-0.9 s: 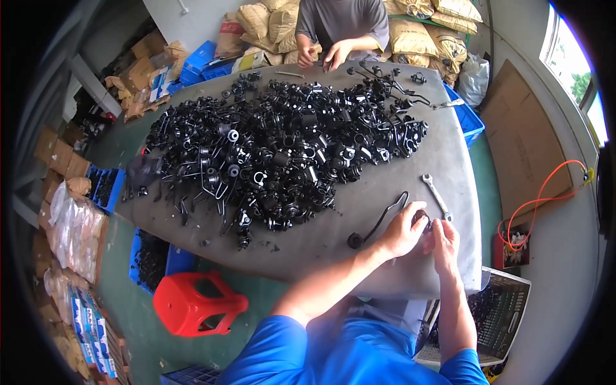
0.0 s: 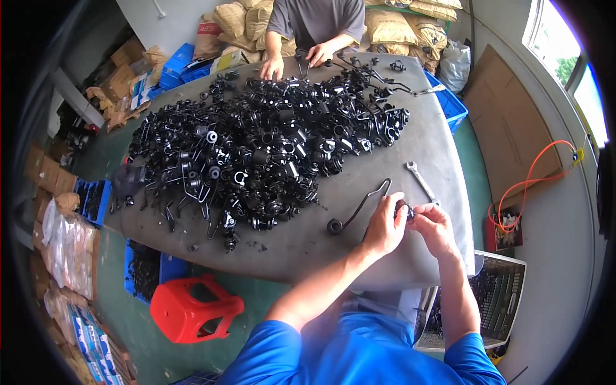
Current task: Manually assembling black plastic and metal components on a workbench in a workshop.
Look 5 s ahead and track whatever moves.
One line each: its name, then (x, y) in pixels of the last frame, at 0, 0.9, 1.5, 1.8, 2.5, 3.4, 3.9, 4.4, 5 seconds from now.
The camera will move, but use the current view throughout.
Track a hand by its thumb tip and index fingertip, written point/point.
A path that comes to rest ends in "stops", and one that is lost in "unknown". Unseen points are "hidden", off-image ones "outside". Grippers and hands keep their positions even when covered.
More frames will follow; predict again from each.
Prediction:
black bent wire frame with coiled ends: (364, 201) (364, 201) (385, 222) (395, 223) (388, 223) (393, 227) (394, 226) (395, 223) (396, 229)
black metal clamp with bolt: (404, 211) (400, 214) (401, 224) (394, 228) (381, 232) (385, 229) (387, 228) (385, 225) (385, 230)
left hand: (404, 209)/(401, 195) (405, 215)/(398, 194) (364, 227)/(364, 211) (389, 233)/(394, 212) (373, 239)/(376, 222) (383, 225)/(381, 210) (385, 225)/(384, 210) (393, 233)/(385, 216) (390, 209)/(391, 212)
right hand: (419, 211)/(414, 212) (410, 228)/(414, 204) (399, 233)/(400, 217) (397, 238)/(393, 220) (385, 242)/(385, 226) (409, 228)/(411, 217) (403, 232)/(405, 230) (395, 243)/(398, 229) (409, 227)/(409, 220)

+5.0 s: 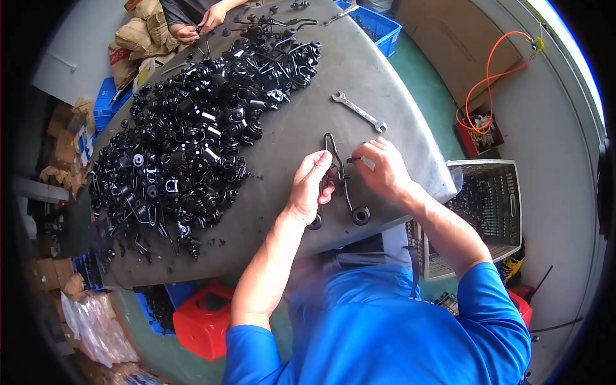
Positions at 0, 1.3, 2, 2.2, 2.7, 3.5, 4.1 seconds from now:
black bent wire frame with coiled ends: (340, 173) (340, 176) (343, 172) (343, 166) (320, 156) (298, 156) (344, 177)
black metal clamp with bolt: (330, 177) (324, 176) (332, 176) (334, 175) (318, 169) (294, 162) (344, 197)
silver double-ended wrench: (360, 112) (360, 112) (360, 112) (360, 112) (360, 112) (335, 171) (389, 169)
small black clamp plate: (354, 160) (337, 176) (344, 177) (345, 176) (328, 167) (304, 154) hidden
left hand: (325, 154)/(332, 154) (313, 150)/(329, 158) (324, 151)/(335, 153) (325, 149)/(333, 149) (301, 151)/(309, 143) (284, 154)/(276, 149) (353, 203)/(348, 175)
right hand: (359, 164)/(356, 156) (348, 181)/(343, 175) (352, 167)/(361, 183) (356, 165)/(357, 178) (344, 151)/(350, 159) (355, 191)/(353, 181) (395, 122)/(389, 130)

